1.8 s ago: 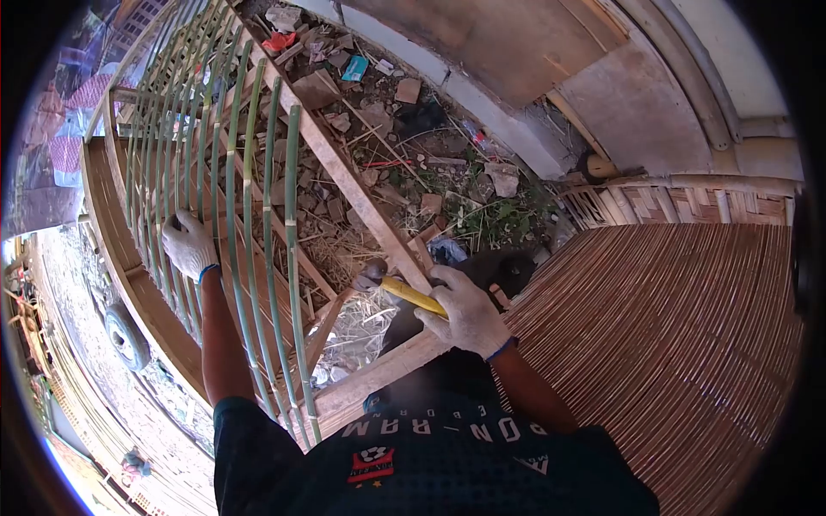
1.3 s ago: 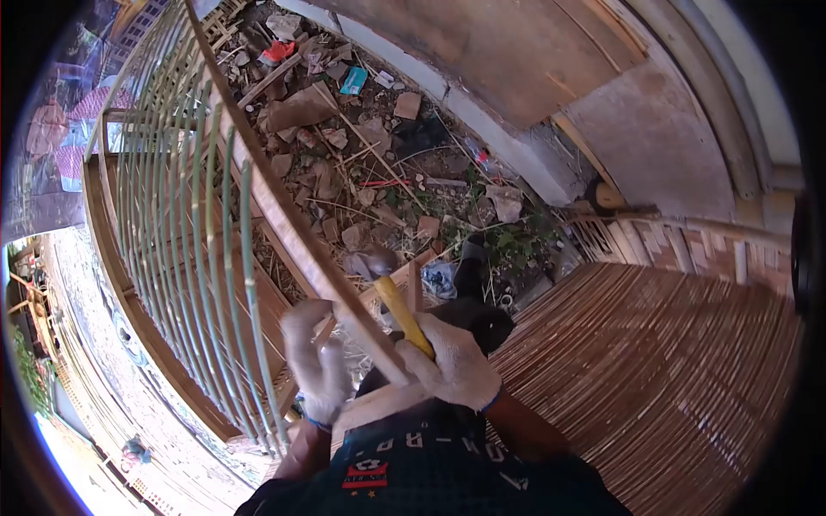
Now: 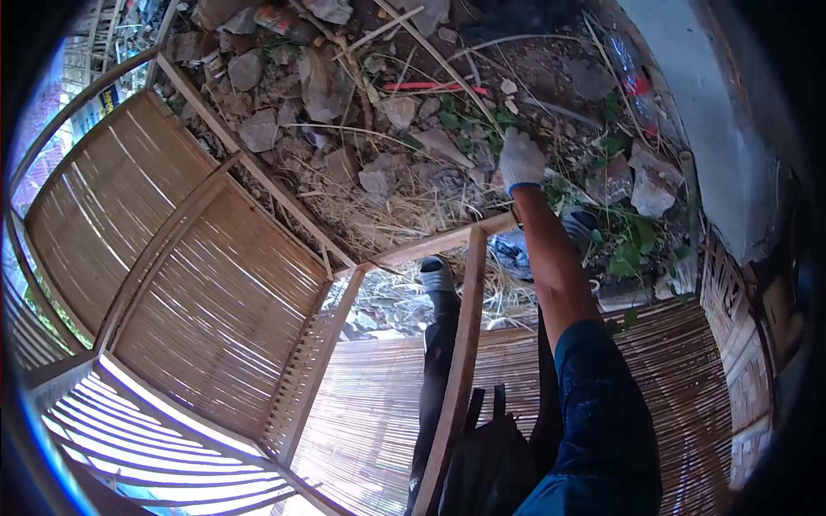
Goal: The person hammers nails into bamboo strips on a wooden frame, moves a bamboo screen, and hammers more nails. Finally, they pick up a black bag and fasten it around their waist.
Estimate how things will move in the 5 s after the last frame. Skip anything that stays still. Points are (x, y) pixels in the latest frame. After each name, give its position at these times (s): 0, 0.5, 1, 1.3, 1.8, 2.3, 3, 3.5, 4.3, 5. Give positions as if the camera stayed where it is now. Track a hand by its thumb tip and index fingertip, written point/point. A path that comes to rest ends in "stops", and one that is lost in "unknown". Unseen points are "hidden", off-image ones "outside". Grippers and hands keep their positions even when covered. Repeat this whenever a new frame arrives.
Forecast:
yellow-handled hammer: hidden outside outside outside outside outside outside outside (327, 492) (324, 490)
long green bamboo strip: (439, 59) (420, 3) hidden hidden hidden hidden hidden outside outside outside
left hand: outside/(238, 497) outside outside outside outside outside outside outside (332, 494)/(327, 486) (326, 495)/(322, 486)
right hand: (508, 144)/(514, 141) (555, 192)/(547, 191) outside outside outside outside outside outside (325, 506)/(334, 500) (305, 508)/(320, 505)

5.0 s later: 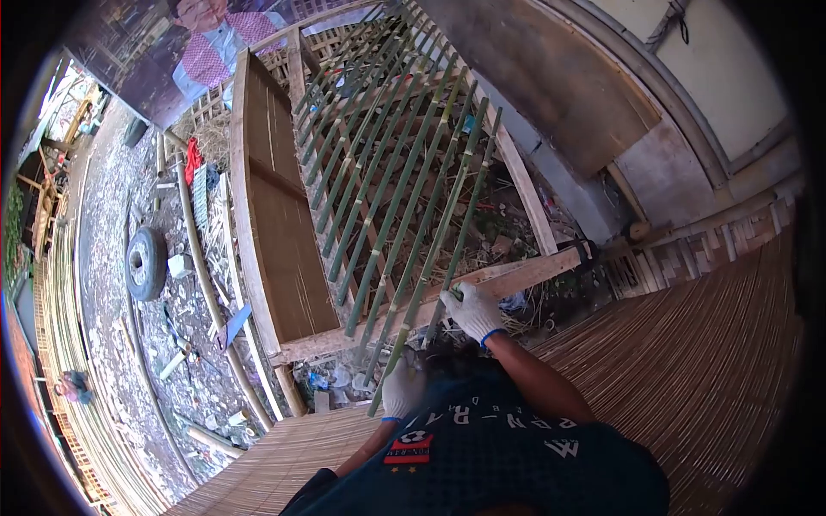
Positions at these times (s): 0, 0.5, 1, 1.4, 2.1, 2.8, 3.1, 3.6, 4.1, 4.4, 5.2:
yellow-handled hammer: (405, 377) (405, 377) (403, 385) (371, 394) (548, 340) (484, 368) stops
long green bamboo strip: (474, 200) (469, 214) (463, 223) (457, 242) hidden hidden hidden hidden hidden hidden hidden
left hand: (421, 363)/(411, 357) (421, 363)/(411, 360) (423, 365)/(412, 361) (397, 376)/(390, 361) (557, 337)/(556, 330) (498, 299)/(493, 295) stops
right hand: (443, 294)/(456, 297) (447, 278)/(451, 289) (445, 283)/(451, 286) (447, 281)/(454, 286) (556, 337)/(546, 333) (487, 359)/(478, 358) (485, 354)/(478, 353) stops

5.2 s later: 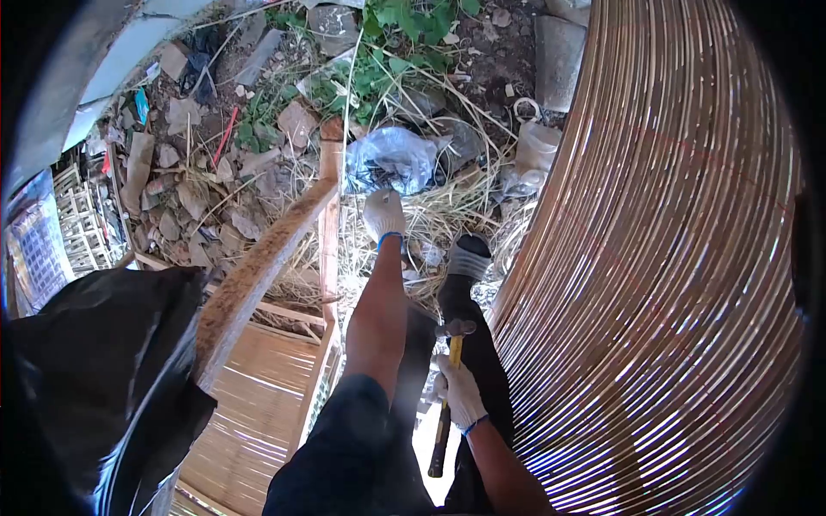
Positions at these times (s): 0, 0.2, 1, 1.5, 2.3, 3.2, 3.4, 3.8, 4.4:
yellow-handled hammer: (450, 383) (449, 381) (449, 379) (460, 386) outside hidden hidden hidden hidden
long green bamboo strip: hidden hidden hidden hidden (160, 513) (160, 513) (160, 513) (160, 513) (65, 380)
small bunch of metal nails: (382, 188) (389, 186) (387, 189) (368, 233) outside outside hidden hidden hidden
left hand: (394, 191)/(389, 189) (401, 189)/(395, 189) (401, 192)/(394, 190) (378, 229)/(384, 228) outside unknown
right hand: (438, 358)/(433, 361) (436, 356)/(432, 362) (436, 355)/(435, 364) (447, 364)/(444, 365) outside unknown

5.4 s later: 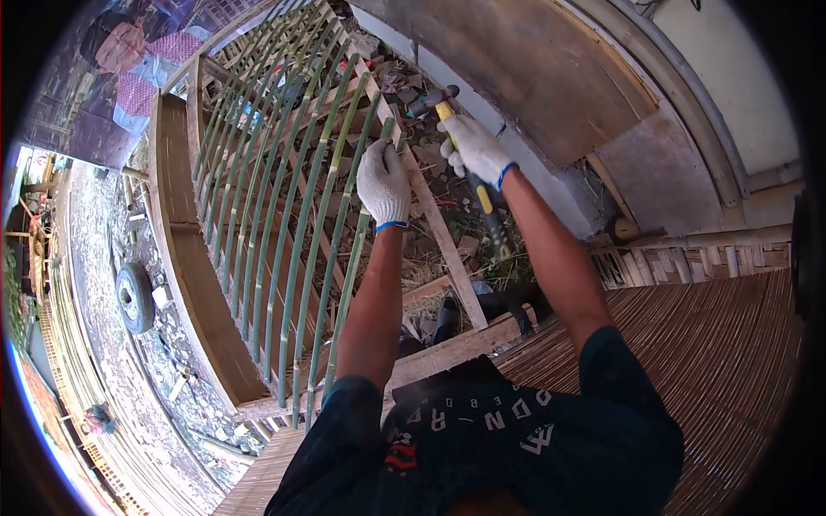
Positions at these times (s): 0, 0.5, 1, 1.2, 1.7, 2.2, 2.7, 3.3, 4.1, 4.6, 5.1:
yellow-handled hammer: (467, 164) (476, 148) (433, 158) (432, 158) (435, 162) (438, 176) (442, 181) (446, 168) (443, 172) (448, 190) (441, 183)
long green bamboo strip: (372, 239) (370, 240) (372, 251) (375, 253) (372, 250) (368, 246) (378, 245) (377, 247) (375, 252) (365, 250) (363, 258)
left hand: (391, 145)/(388, 141) (390, 154)/(386, 149) (366, 158)/(367, 153) (368, 161)/(368, 157) (372, 164)/(372, 159) (380, 163)/(378, 158) (403, 144)/(400, 141) (401, 146)/(399, 141) (404, 146)/(401, 143) (359, 154)/(360, 144) (396, 194)/(382, 193)
right hand: (446, 119)/(441, 133) (443, 124)/(446, 139) (396, 140)/(419, 144) (396, 143)/(419, 144) (409, 138)/(421, 152) (409, 152)/(410, 158) (414, 157)/(412, 158) (425, 153)/(434, 138) (423, 151)/(435, 147) (420, 156)/(435, 164) (408, 153)/(428, 157)

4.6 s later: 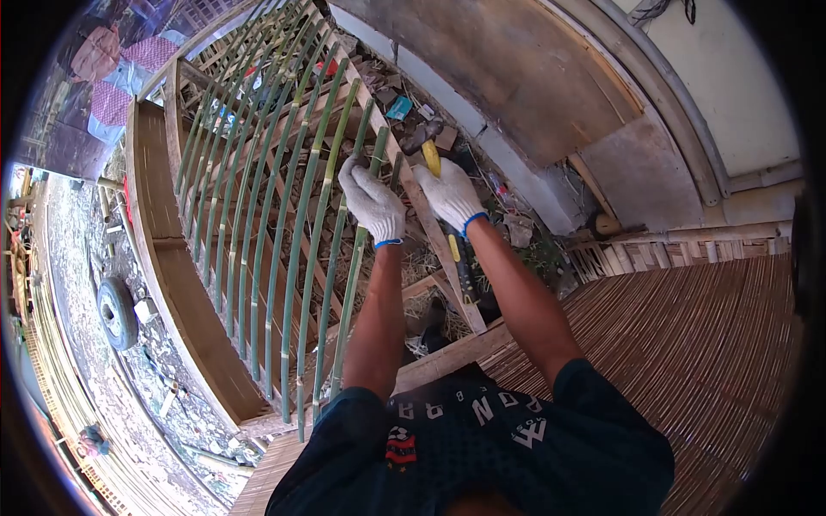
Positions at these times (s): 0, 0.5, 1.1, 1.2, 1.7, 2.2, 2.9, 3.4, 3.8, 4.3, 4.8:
yellow-handled hammer: (444, 200) (435, 192) (459, 208) (461, 207) (448, 187) (453, 179) (454, 185) (456, 173) (446, 177) (464, 294) (383, 358)
long green bamboo strip: (366, 264) (365, 272) (367, 270) (367, 269) (368, 271) (371, 269) (372, 272) (372, 271) (371, 264) (366, 290) (366, 290)
left hand: (357, 167)/(357, 156) (395, 207)/(380, 206) (395, 212)/(383, 217) (395, 212)/(383, 218) (396, 212)/(384, 219) (397, 215)/(383, 222) (396, 218)/(384, 223) (396, 215)/(382, 221) (395, 216)/(378, 219) (359, 328)/(362, 319) (328, 363)/(322, 351)
right hand: (417, 167)/(430, 174) (402, 163)/(421, 166) (440, 158)/(428, 169) (442, 156)/(430, 169) (429, 160)/(441, 160) (428, 159)/(448, 153) (426, 168)/(443, 171) (421, 167)/(437, 163) (423, 164)/(442, 162) (438, 293)/(447, 287) (356, 374)/(359, 355)

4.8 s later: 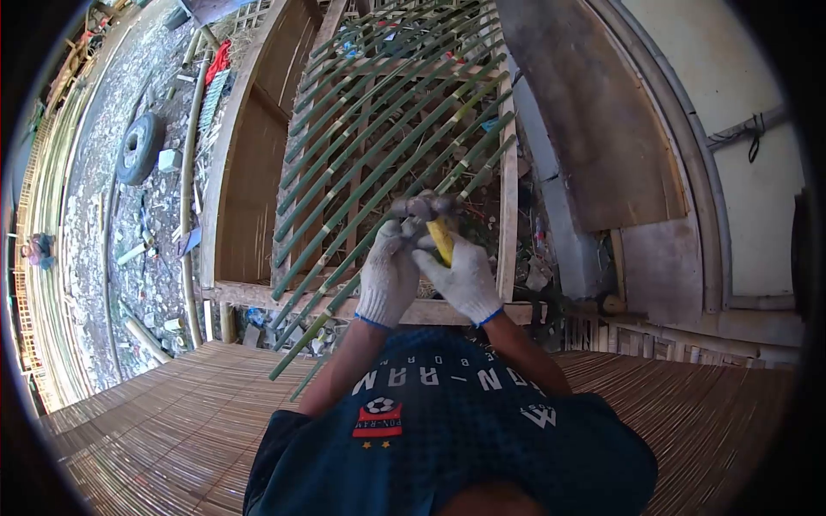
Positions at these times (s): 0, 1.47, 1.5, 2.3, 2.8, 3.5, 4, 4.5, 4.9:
yellow-handled hammer: (449, 253) (436, 288) (434, 290) (404, 320) (414, 306) (470, 301) (467, 302) (434, 307) (387, 321)
left hand: (397, 232)/(400, 220) (362, 315)/(355, 313) (362, 316)/(355, 314) (364, 319)/(358, 320) (353, 333)/(343, 340) (327, 335)/(321, 326) (328, 332)/(316, 326) (328, 333)/(317, 329) (330, 333)/(323, 329)
right hand: (419, 254)/(426, 242) (420, 298)/(423, 279) (420, 299)/(421, 280) (398, 325)/(371, 305) (407, 309)/(392, 286) (464, 306)/(454, 283) (461, 308)/(451, 283) (431, 314)/(414, 286) (393, 323)/(365, 307)

